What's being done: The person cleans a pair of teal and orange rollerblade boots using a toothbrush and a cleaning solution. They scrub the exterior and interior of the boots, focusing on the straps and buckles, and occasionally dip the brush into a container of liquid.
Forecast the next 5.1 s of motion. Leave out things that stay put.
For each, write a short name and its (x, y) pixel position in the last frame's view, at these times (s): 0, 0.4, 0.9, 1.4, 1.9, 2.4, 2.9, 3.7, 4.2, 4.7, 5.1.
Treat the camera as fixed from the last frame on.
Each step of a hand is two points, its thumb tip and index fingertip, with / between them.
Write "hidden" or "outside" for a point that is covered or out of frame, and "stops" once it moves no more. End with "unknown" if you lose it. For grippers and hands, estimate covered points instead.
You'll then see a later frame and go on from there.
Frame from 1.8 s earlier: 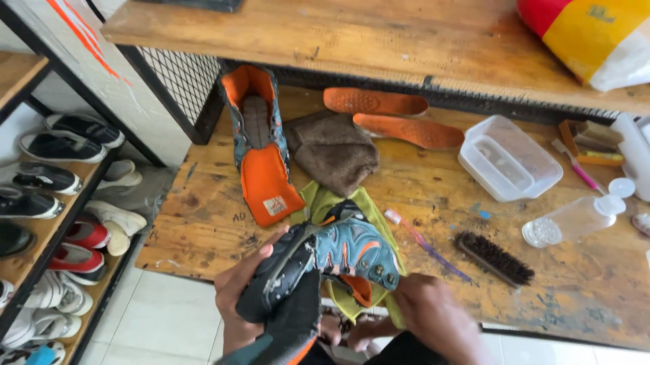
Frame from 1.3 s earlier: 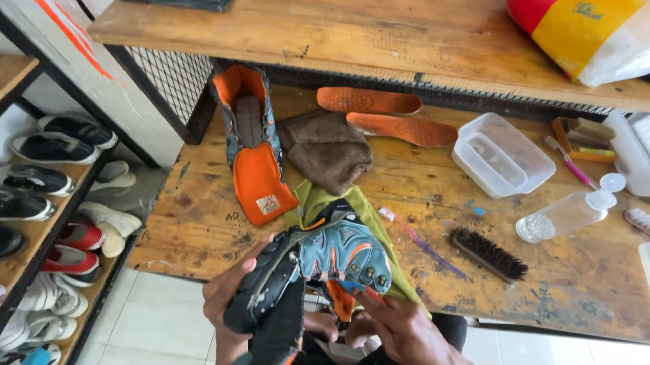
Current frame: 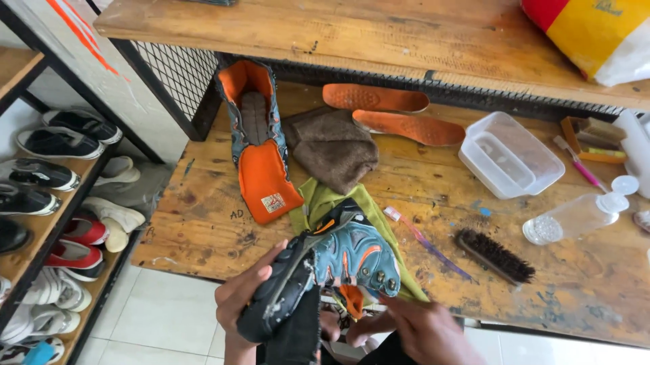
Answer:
teal and orange boot: (320, 264) (319, 262) (310, 267) (346, 237) (363, 227) (367, 230) (368, 223) stops
blue and red scrub brush: (376, 297) hidden hidden hidden hidden (471, 250) (508, 151) (505, 185) (450, 237) (401, 284) (391, 272)
left hand: (269, 293)/(267, 265) (254, 293)/(261, 270) (239, 330)/(243, 295) (291, 278)/(285, 249) (347, 298)/(333, 227) (370, 259)/(358, 219) (376, 245)/(351, 219) (375, 245)/(357, 224) (380, 252)/(370, 207) (376, 251)/(368, 206) (380, 254)/(369, 208)
right hand: (387, 307)/(374, 301) (385, 310)/(393, 311) (381, 305)/(371, 302) (420, 258)/(413, 261) (401, 270)/(400, 275) (497, 273)/(485, 252) (523, 152)/(512, 154) (530, 203)/(512, 197) (397, 283)/(389, 270) (416, 301)/(394, 279) (417, 297)/(395, 270)

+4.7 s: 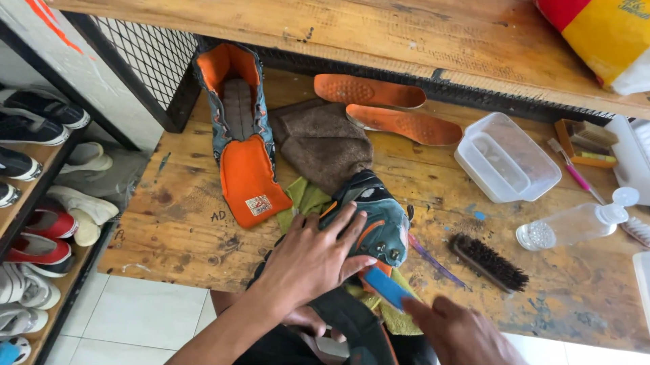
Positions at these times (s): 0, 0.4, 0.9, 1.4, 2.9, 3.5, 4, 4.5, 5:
teal and orange boot: (359, 231) (361, 234) (362, 237) (366, 237) (370, 238) stops
blue and red scrub brush: (394, 292) (384, 280) (377, 275) (525, 167) (452, 255) stops
clear plastic flip-top bottle: (569, 226) (569, 226) (569, 226) (569, 226) (569, 226) (508, 228) (505, 225) (532, 224) (557, 233)
left hand: (372, 263)/(363, 212) (376, 266)/(364, 215) (375, 268)/(363, 216) (371, 275)/(366, 210) (368, 277)/(364, 210) (368, 280)/(365, 211) (368, 280)/(365, 213) (371, 280)/(364, 211) (381, 281)/(361, 208)
right hand: (409, 311)/(387, 287) (410, 305)/(388, 277) (410, 284)/(393, 264) (533, 183)/(526, 175) (559, 232)/(610, 214) (488, 230)/(477, 210) (487, 227)/(471, 211) (510, 238)/(537, 204) (548, 246)/(587, 216)

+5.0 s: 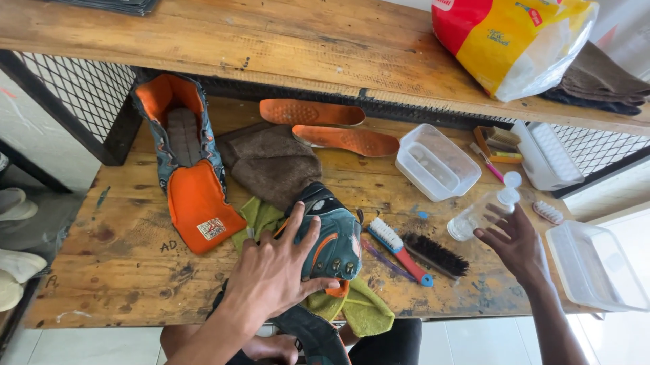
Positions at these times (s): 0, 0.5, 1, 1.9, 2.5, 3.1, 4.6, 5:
blue and red scrub brush: (398, 250) (396, 245) (394, 229) (423, 160) (428, 154) (427, 153) (328, 286) (352, 306)
left hand: (338, 283)/(313, 217) (340, 286)/(315, 217) (339, 289)/(314, 218) (335, 286)/(317, 219) (336, 285)/(317, 217) (335, 283)/(315, 216) (333, 270)/(321, 209) (334, 271)/(322, 209)
right hand: (477, 231)/(503, 202) (404, 263)/(409, 245) (403, 243)/(405, 251) (429, 161)/(428, 163) (447, 161)/(433, 166) (441, 158)/(430, 158) (354, 313)/(335, 289) (352, 314)/(353, 318)

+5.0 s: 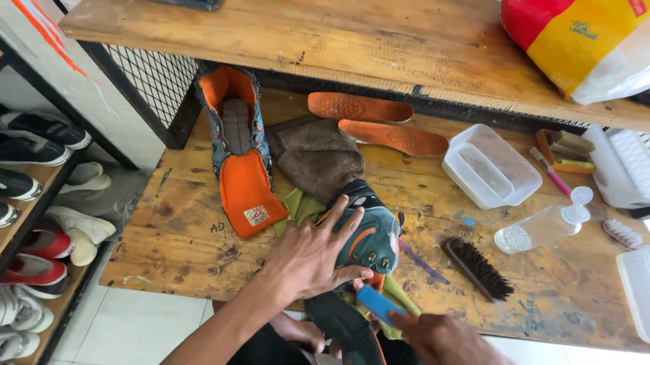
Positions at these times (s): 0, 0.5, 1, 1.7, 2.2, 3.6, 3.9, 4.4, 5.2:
blue and red scrub brush: (386, 308) (369, 287) hidden hidden (391, 297) (367, 277) (376, 282) (377, 284) (384, 285)
right hand: (384, 316)/(385, 319) (381, 285)/(375, 284) (374, 290)/(368, 277) (371, 302)/(366, 286) (415, 324)/(383, 292) (385, 288)/(377, 269) (397, 293)/(382, 269) (396, 296)/(381, 274) (389, 302)/(369, 279)

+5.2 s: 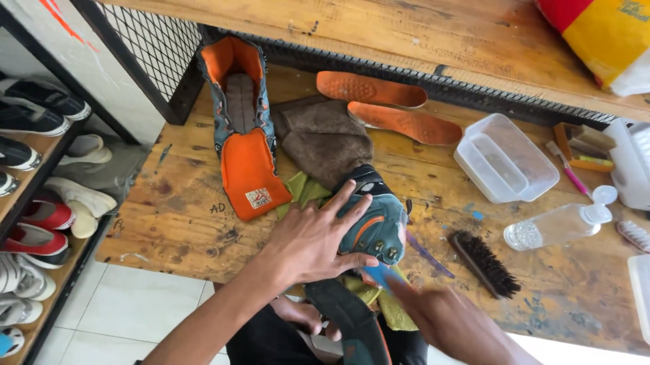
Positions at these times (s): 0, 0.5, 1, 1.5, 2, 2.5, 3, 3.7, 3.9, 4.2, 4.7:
right hand: (392, 296)/(372, 272) (368, 281)/(363, 285) (399, 306)/(376, 274) (421, 315)/(391, 278) (413, 306)/(383, 273) (374, 273)/(371, 263) (393, 305)/(379, 284) (415, 285)/(393, 261) (370, 268)/(385, 248) (366, 285)/(376, 260) (403, 254)/(400, 249)

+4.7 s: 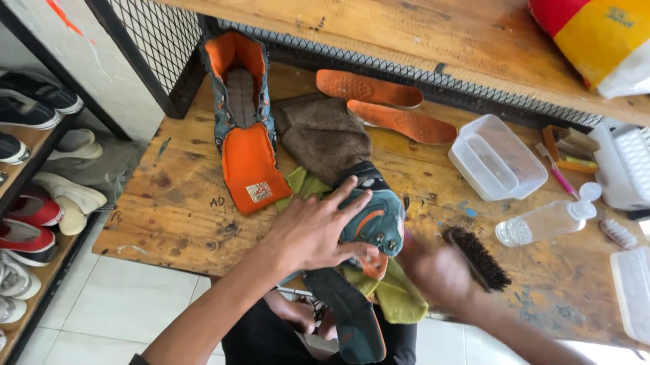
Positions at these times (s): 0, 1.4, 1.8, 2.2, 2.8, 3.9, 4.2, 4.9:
blue and red scrub brush: hidden (499, 150) (497, 158) (507, 158) (445, 261) (370, 256) (373, 260) (375, 269)
left hand: (376, 249)/(372, 189) (373, 228)/(365, 185) (374, 222)/(361, 186) (380, 232)/(365, 190) (374, 236)/(367, 183) (376, 244)/(372, 189) stops
right hand: (399, 251)/(397, 245) (513, 166)/(505, 160) (502, 160)/(498, 159) (519, 167)/(512, 160) (469, 278)/(457, 269) (402, 282)/(372, 258) (401, 281)/(369, 264) (372, 286)/(365, 264)

